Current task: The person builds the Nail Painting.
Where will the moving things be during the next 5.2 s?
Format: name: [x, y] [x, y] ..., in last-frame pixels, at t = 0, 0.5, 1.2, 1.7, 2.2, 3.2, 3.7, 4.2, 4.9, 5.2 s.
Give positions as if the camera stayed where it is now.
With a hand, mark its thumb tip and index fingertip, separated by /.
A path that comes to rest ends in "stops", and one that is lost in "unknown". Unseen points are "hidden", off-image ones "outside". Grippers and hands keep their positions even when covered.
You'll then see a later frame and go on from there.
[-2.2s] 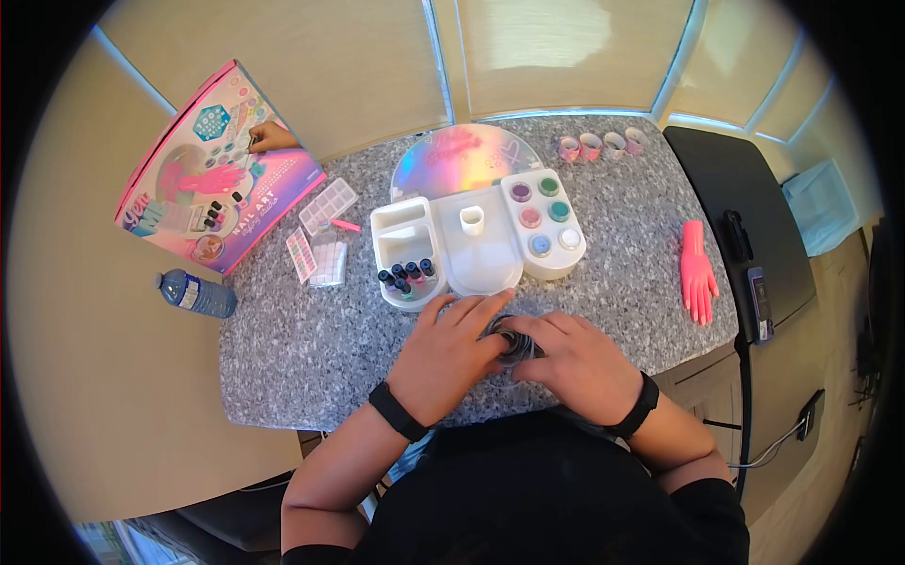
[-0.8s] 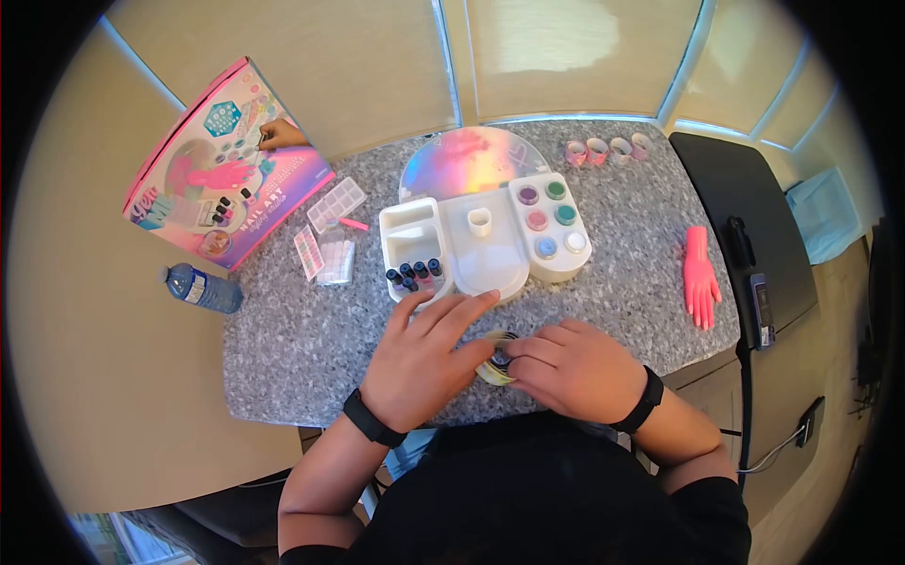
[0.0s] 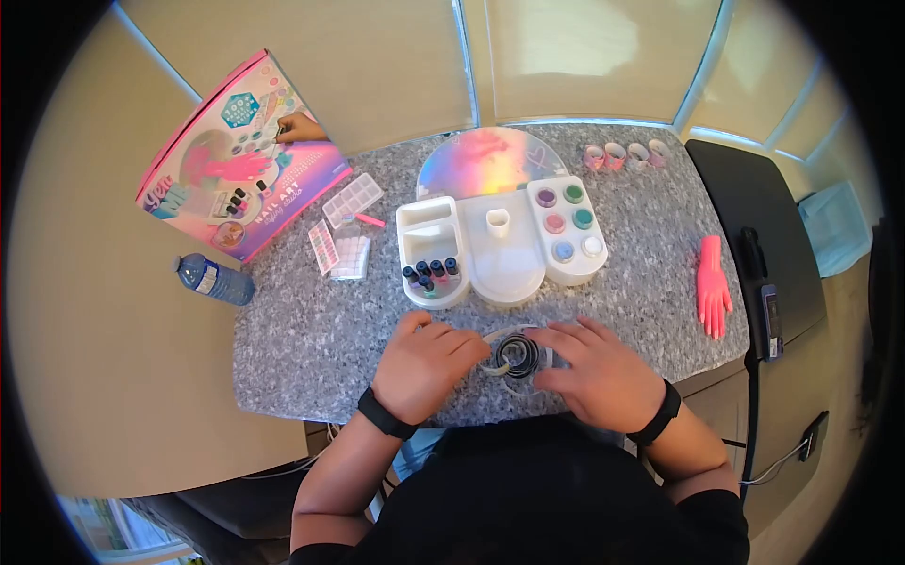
yellow patterned sticker roll: [518, 356] [520, 356] [528, 356] [525, 344] [525, 345] [418, 235] [412, 245] stops
pink sticker roll: [594, 158] [594, 158] [594, 158] [594, 158] [594, 158] [594, 158] [594, 158] [593, 162] [516, 361] [511, 366]
pink sticker roll: [615, 157] [615, 157] [615, 157] [615, 157] [615, 157] [615, 157] [615, 157] [585, 230] [518, 357] [526, 331]
left hand: [464, 356]/[480, 352] [476, 373]/[489, 361] [503, 370]/[510, 362] [511, 370]/[508, 351] [503, 372]/[507, 362] [380, 266]/[370, 243] [375, 282]/[368, 261] [342, 319]/[339, 303] [483, 364]/[491, 339] [510, 369]/[517, 332]
right hand: [564, 385]/[545, 378] [555, 396]/[550, 391] [548, 395]/[543, 390] [545, 380]/[534, 353] [538, 374]/[533, 350] [420, 246]/[398, 191] [426, 235]/[415, 190] [605, 156]/[603, 151] [543, 371]/[533, 365] [553, 352]/[537, 334]

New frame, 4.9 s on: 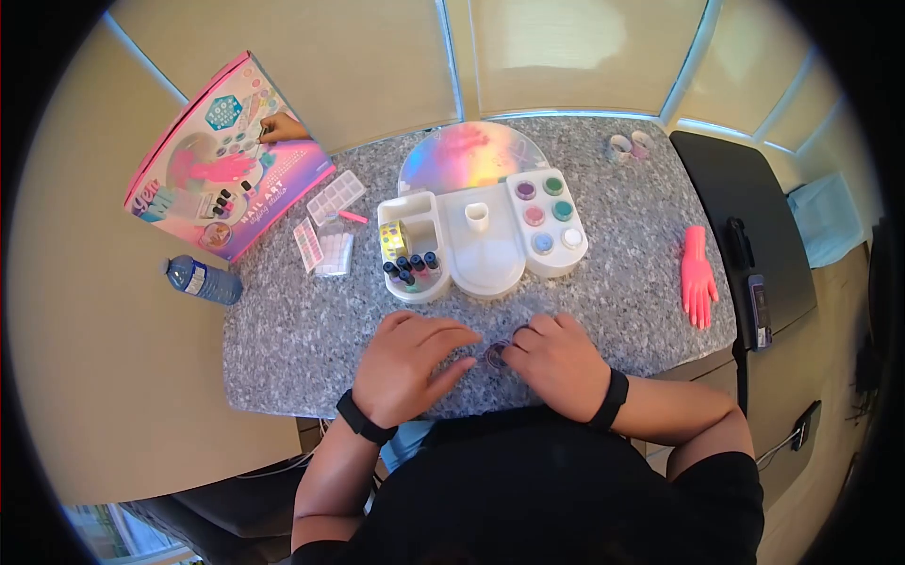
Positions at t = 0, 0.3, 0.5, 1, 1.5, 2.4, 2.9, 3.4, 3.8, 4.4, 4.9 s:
pink sticker roll: [501, 349] [507, 324] [503, 331] [490, 362] [486, 366] [490, 351] hidden hidden hidden hidden hidden
pale pink sticker roll: [619, 148] [619, 148] [619, 148] [619, 148] [619, 148] [619, 148] [619, 147] [614, 224] [544, 300] [487, 357] [490, 351]
pale pink sticker roll: [642, 145] [642, 145] [642, 145] [642, 145] [642, 145] [642, 145] [637, 152] [603, 216] [552, 300] [575, 300] [575, 300]
left hand: [463, 356]/[471, 332] [490, 360]/[496, 324] [491, 359]/[493, 335] [471, 375]/[468, 362] [470, 372]/[466, 364] [473, 366]/[472, 341] [449, 361]/[448, 338] [444, 358]/[443, 334] [469, 366]/[471, 338] [461, 371]/[459, 356] [466, 371]/[459, 356]
right hand: [525, 363]/[515, 357] [534, 344]/[517, 326] [531, 355]/[513, 341] [522, 379]/[510, 370] [525, 377]/[512, 368] [511, 361]/[497, 344] [635, 162]/[629, 143] [629, 236]/[628, 233] [571, 319]/[560, 314] [527, 370]/[522, 361] [526, 368]/[528, 357]

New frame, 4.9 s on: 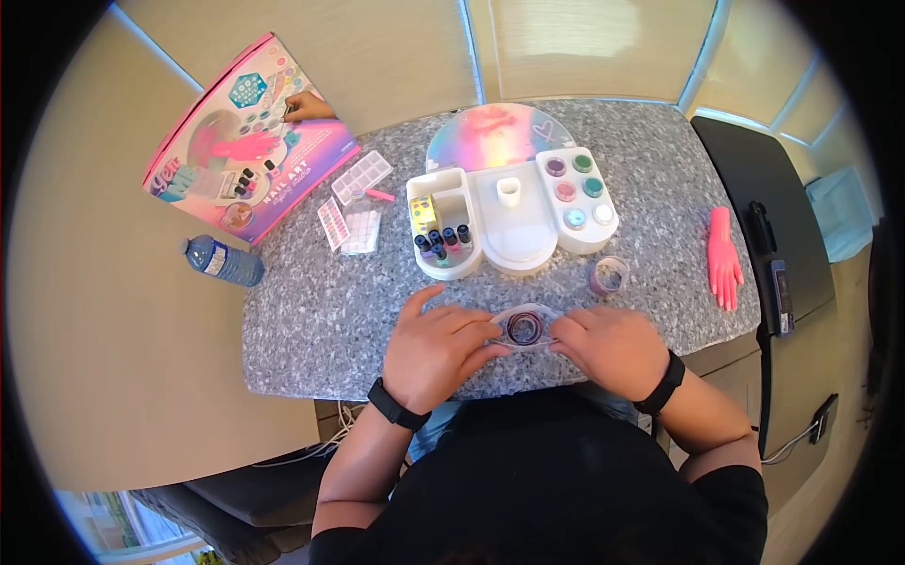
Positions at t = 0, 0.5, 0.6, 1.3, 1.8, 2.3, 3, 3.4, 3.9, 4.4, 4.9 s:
pale pink sticker roll: [609, 277] [609, 277] [609, 277] [609, 277] [609, 277] [609, 277] [535, 312] [518, 315] [506, 324] [513, 316] [508, 329]
left hand: [499, 348]/[492, 331] [508, 346]/[508, 306] [509, 347]/[508, 302] [511, 343]/[512, 326] [514, 341]/[508, 329] [517, 342]/[511, 324] [520, 347]/[528, 308] [482, 337]/[489, 319] [473, 340]/[475, 332] [488, 339]/[495, 314] [491, 348]/[490, 311]
right hand: [560, 344]/[563, 333] [554, 343]/[549, 322] [553, 342]/[549, 317] [550, 338]/[548, 302] [553, 331]/[554, 321] [550, 345]/[542, 332] [566, 342]/[549, 328] [553, 343]/[544, 337] [541, 357]/[539, 345] [533, 350]/[524, 320] [528, 338]/[515, 296]

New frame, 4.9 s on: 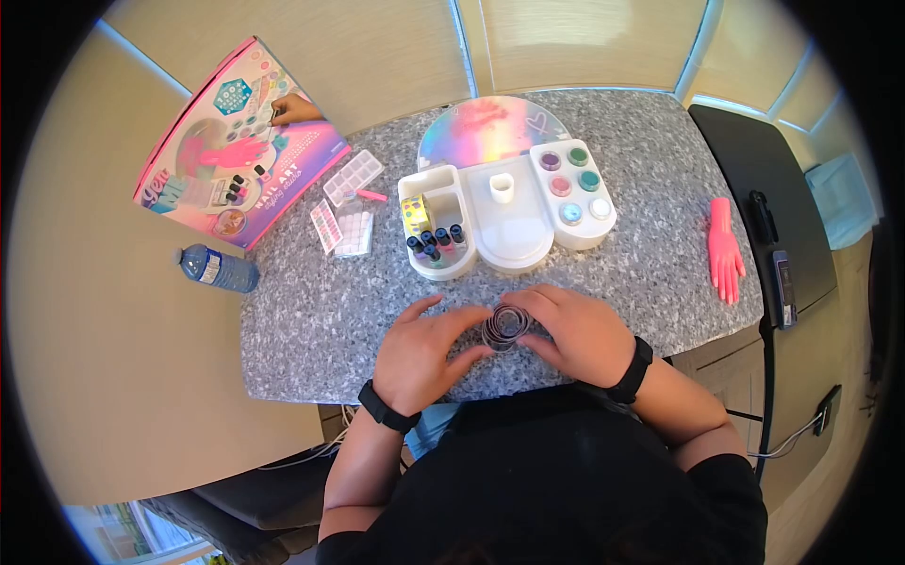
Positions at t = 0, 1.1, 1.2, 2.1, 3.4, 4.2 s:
pink sticker roll: [508, 325] [461, 192] [449, 196] [461, 232] [491, 276] [491, 276]
white nail studio tray with polishes and glitter: [508, 210] [508, 210] [508, 210] [520, 232] [540, 245] [540, 245]
clear case of fake nails: [353, 177] [353, 177] [353, 177] [353, 177] [359, 151] [440, 225]
left hand: [488, 350]/[486, 312] [423, 291]/[409, 273] [410, 287]/[399, 268] [425, 299]/[407, 266] [356, 158]/[351, 141] [428, 246]/[411, 231]
right hand: [525, 338]/[510, 296] [469, 207]/[467, 167] [457, 205]/[449, 171] [470, 241]/[459, 211] [558, 270]/[552, 243] [551, 307]/[547, 285]

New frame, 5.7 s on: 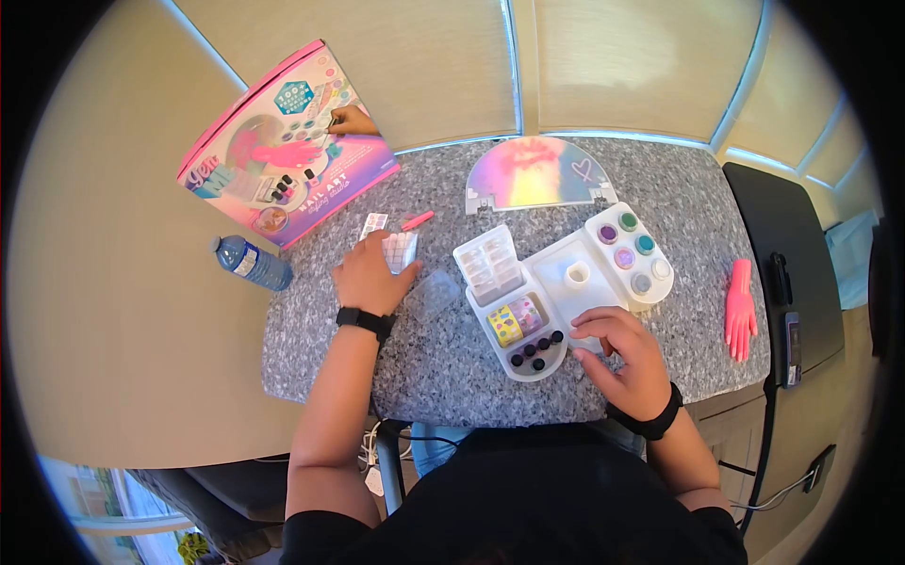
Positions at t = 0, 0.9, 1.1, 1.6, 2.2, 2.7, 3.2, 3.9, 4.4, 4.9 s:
white nail adhesive tab sheet: [400, 251] [473, 289] [482, 272] [491, 284] [476, 293] [492, 280] stops
clear gem sticker sheet: [400, 254] [465, 288] [430, 295] [433, 295] [454, 305] [495, 282] hidden hidden hidden hidden
pink nail sticker sheet: [373, 226] [373, 226] [373, 226] [373, 226] [373, 226] [368, 240] [375, 245] [386, 258] [398, 269] [379, 234]
left hand: [411, 260]/[381, 229] [480, 305]/[447, 251] [470, 309]/[410, 246] [430, 317]/[408, 268] [446, 308]/[423, 274] [360, 257]/[341, 233] [366, 270]/[356, 241] [372, 282]/[366, 242] [381, 294]/[380, 267] [368, 268]/[357, 263]
right hand: [580, 352]/[578, 332] [499, 280]/[494, 265] [512, 260]/[509, 251] [511, 271]/[507, 264] [507, 286]/[503, 273] [538, 261]/[524, 256] [523, 280]/[509, 276] [538, 290]/[509, 275] [542, 307]/[521, 290] [543, 299]/[531, 271]

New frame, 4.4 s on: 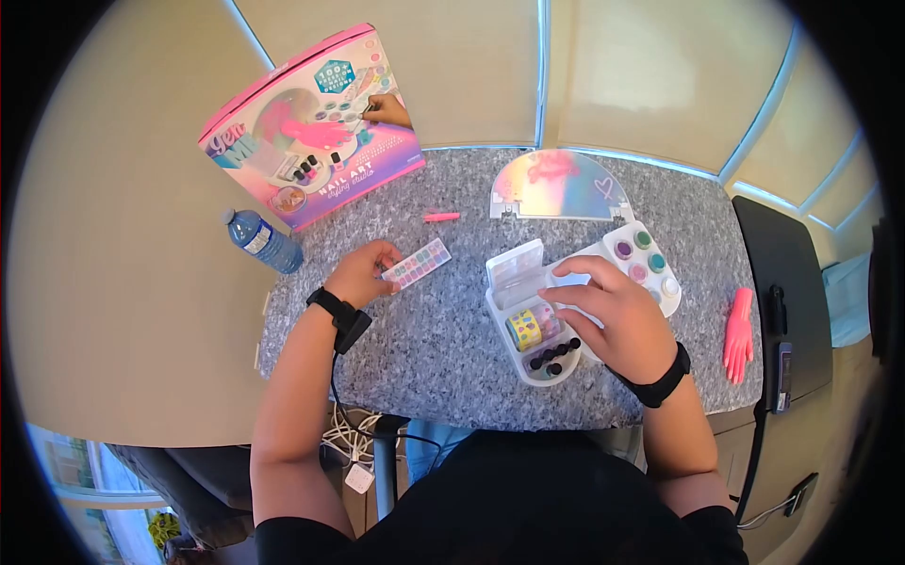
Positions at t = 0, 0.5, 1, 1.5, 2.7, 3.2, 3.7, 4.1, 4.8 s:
pink nail sticker sheet: [417, 264] [412, 225] [536, 301] [525, 303] hidden hidden hidden hidden hidden
pink tweezers: [441, 218] [441, 218] [441, 218] [440, 217] [510, 283] [569, 304] [568, 308] [565, 307] [557, 318]
left hand: [395, 288]/[396, 260] [394, 259]/[382, 252] [468, 296]/[467, 284] [431, 223]/[435, 201] [496, 292]/[487, 248] [510, 318]/[514, 279] [516, 321]/[514, 286] [520, 323]/[521, 289] [528, 322]/[536, 293]
right hand: [567, 314]/[551, 295] [572, 305]/[565, 277] [570, 299]/[567, 285] [553, 309]/[538, 299] [549, 305]/[553, 251] [570, 312]/[570, 289] [567, 316]/[569, 296] [563, 315]/[566, 293] [558, 325]/[553, 305]

